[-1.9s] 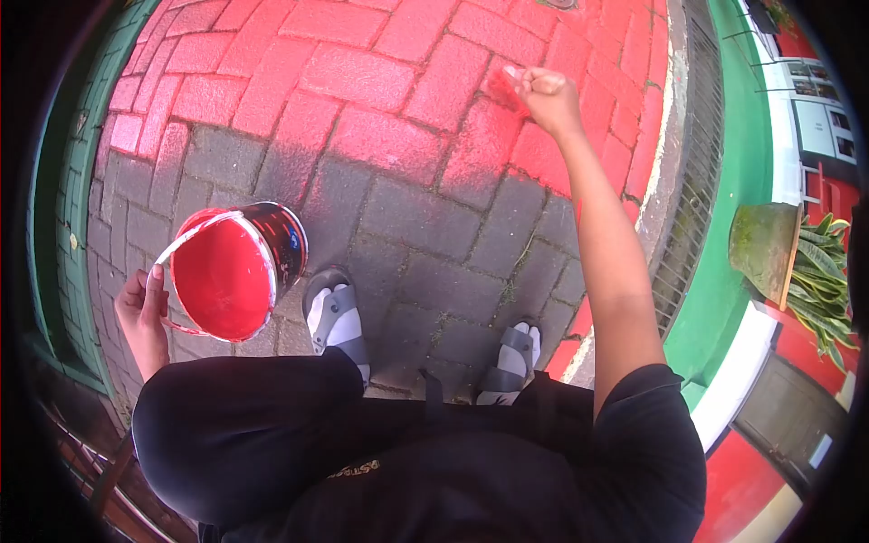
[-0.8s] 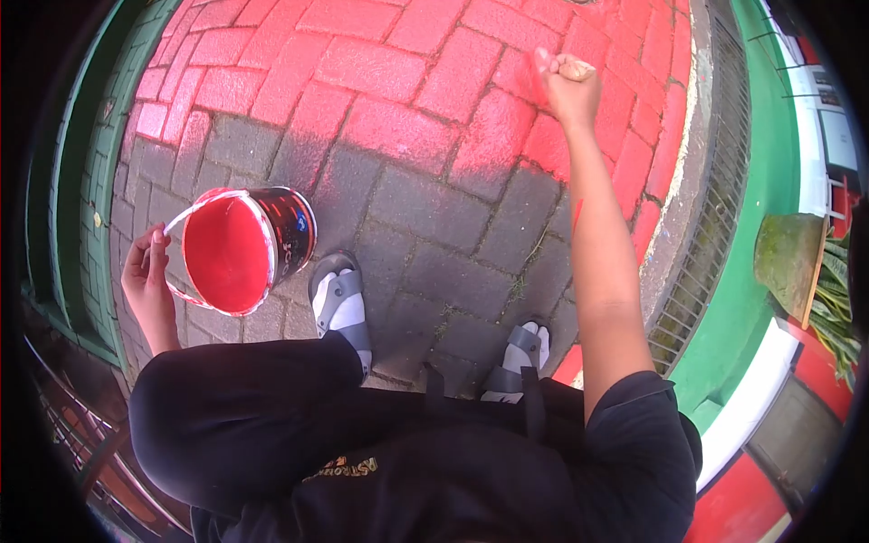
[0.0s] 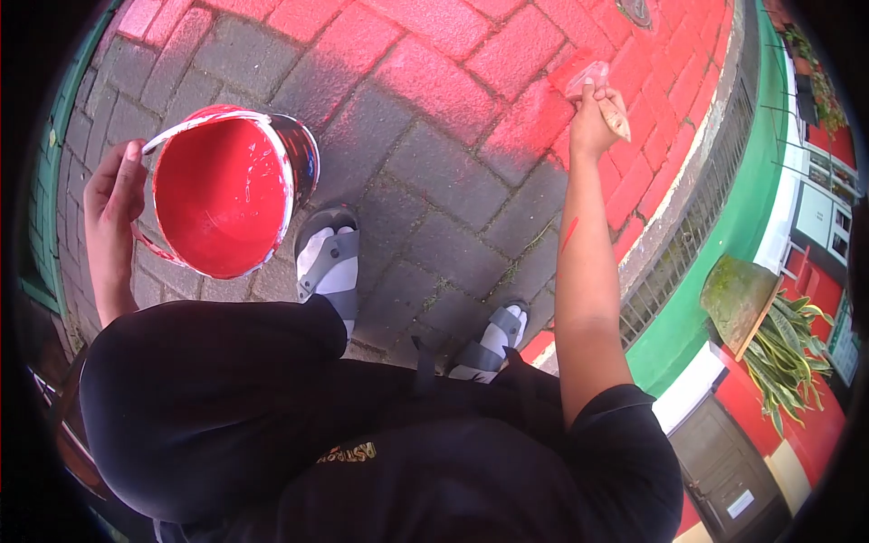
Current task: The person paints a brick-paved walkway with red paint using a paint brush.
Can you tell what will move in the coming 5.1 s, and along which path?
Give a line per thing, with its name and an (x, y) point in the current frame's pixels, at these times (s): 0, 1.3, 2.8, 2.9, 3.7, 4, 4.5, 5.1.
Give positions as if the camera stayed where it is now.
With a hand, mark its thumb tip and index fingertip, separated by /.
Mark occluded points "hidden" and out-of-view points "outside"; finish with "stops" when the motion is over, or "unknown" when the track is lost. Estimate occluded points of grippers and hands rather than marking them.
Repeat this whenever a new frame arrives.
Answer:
red paint bucket: (231, 193) (194, 148) (255, 129) (257, 128) (280, 123) (279, 123) (282, 120) (292, 124)
paint brush with wooden handle: (593, 90) (211, 115) (528, 185) (542, 155) (581, 106) (534, 165) (513, 206) (515, 169)
left hand: (127, 145)/(144, 147) (124, 122)/(148, 140) (127, 129)/(147, 125) (127, 133)/(147, 128) (155, 95)/(194, 86) (152, 99)/(170, 113) (170, 116)/(182, 141) (176, 110)/(184, 136)
right hand: (588, 84)/(592, 99) (213, 112)/(214, 112) (536, 196)/(531, 196) (555, 163)/(553, 165) (571, 110)/(581, 121) (528, 171)/(541, 180) (511, 214)/(513, 216) (519, 176)/(522, 174)

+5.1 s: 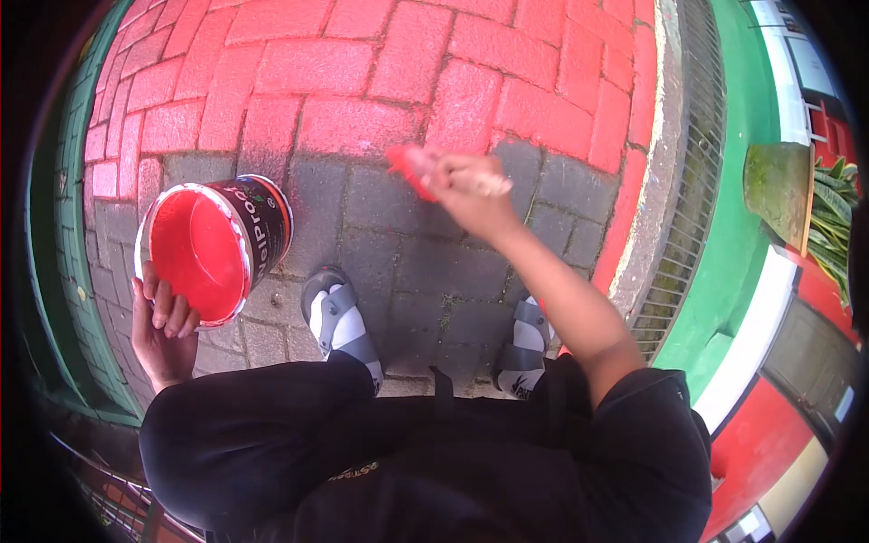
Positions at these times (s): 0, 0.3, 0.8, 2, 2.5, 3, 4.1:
paint brush with wooden handle: (437, 174) (590, 146) (520, 189) (505, 219) (491, 273) (500, 224) (571, 156)
left hand: (138, 281)/(149, 295) (144, 262)/(154, 279) (129, 272)/(141, 287) (128, 283)/(140, 294) stops
right hand: (445, 178)/(447, 174) (575, 152)/(585, 159) (522, 191)/(523, 199) (514, 226)/(520, 232) (498, 283)/(506, 287) (502, 237)/(502, 235) (566, 154)/(566, 158)

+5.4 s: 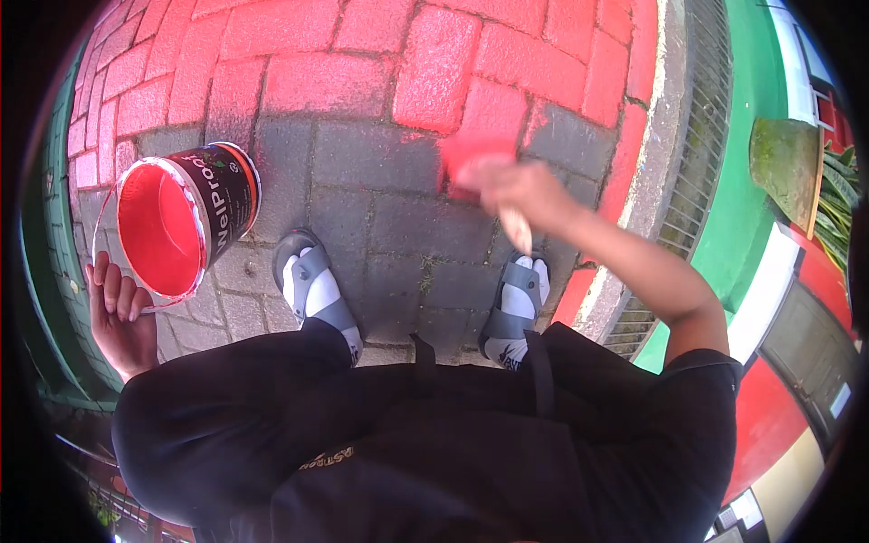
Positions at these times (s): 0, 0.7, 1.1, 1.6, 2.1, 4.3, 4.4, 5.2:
paint brush with wooden handle: (489, 183) (438, 174) (567, 91) (567, 111) (520, 168) (465, 257) (516, 197) (644, 159)
right hand: (497, 197)/(492, 197) (437, 183)/(434, 182) (550, 113)/(554, 119) (557, 112)/(564, 124) (513, 172)/(521, 177) (481, 256)/(477, 259) (525, 202)/(525, 204) (638, 154)/(649, 160)

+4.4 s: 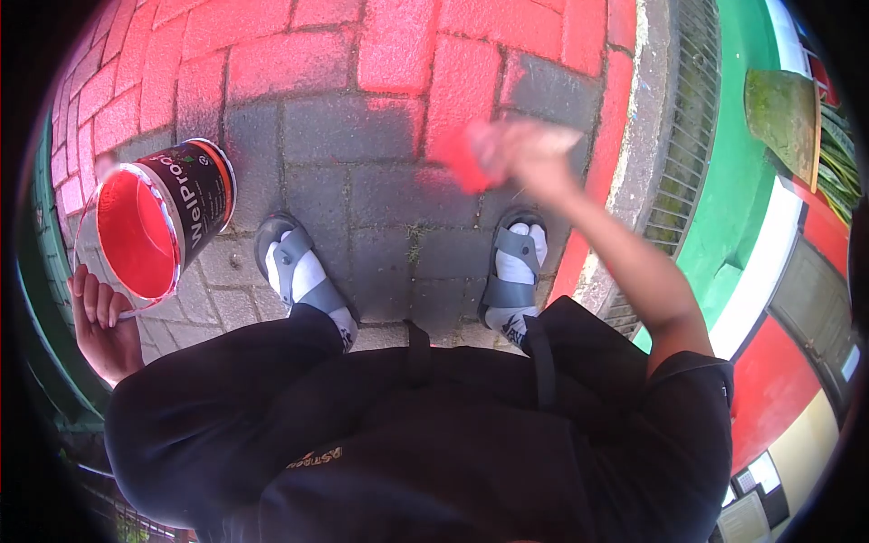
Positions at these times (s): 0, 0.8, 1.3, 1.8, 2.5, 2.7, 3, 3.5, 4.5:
red paint bucket: hidden (156, 217) (110, 236) (119, 252) (133, 225) (164, 190) (204, 170) (218, 166) (223, 163)
paint brush with wooden handle: (496, 149) (633, 101) outside (169, 174) (203, 118) (365, 23) (612, 90) (603, 100) (619, 108)
right hand: (507, 154)/(506, 156) (626, 97)/(639, 102) outside (187, 177)/(181, 179) (211, 129)/(226, 117) (416, 15)/(440, 0) (626, 99)/(640, 101) (600, 96)/(601, 101) (621, 101)/(625, 104)

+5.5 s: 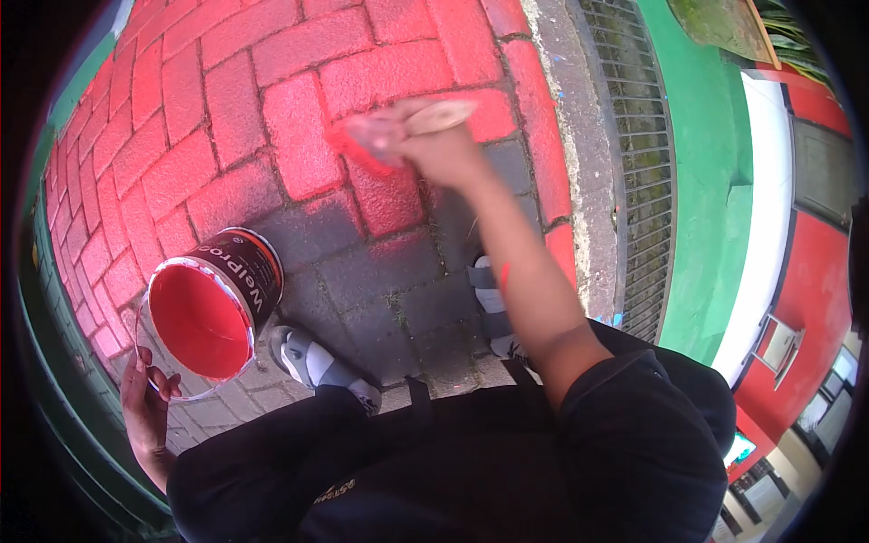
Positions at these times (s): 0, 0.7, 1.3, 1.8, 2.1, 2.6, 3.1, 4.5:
paint brush with wooden handle: (390, 132) (423, 125) (462, 105) (424, 127) (544, 79) (543, 148) (513, 124) (422, 232)
right hand: (383, 137)/(389, 133) (416, 128)/(424, 128) (461, 103)/(488, 97) (436, 125)/(435, 130) (543, 71)/(544, 77) (539, 130)/(548, 136) (518, 132)/(535, 144) (437, 230)/(438, 234)

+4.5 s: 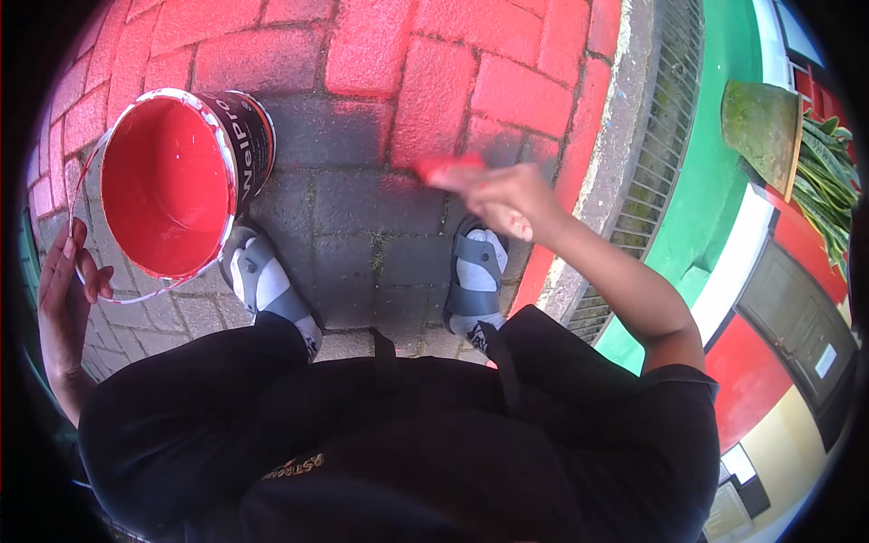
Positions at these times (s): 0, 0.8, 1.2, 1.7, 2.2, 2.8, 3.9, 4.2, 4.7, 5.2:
paint brush with wooden handle: (468, 185) (441, 135) (428, 183) (469, 128) (508, 80) (488, 47) (412, 184) (475, 61) (457, 164) (456, 225)
right hand: (485, 190)/(483, 195) (450, 141)/(445, 147) (437, 190)/(437, 193) (474, 140)/(481, 151) (490, 96)/(498, 107) (476, 64)/(473, 74) (431, 212)/(436, 210) (474, 70)/(495, 69) (459, 183)/(475, 188) (480, 237)/(483, 241)

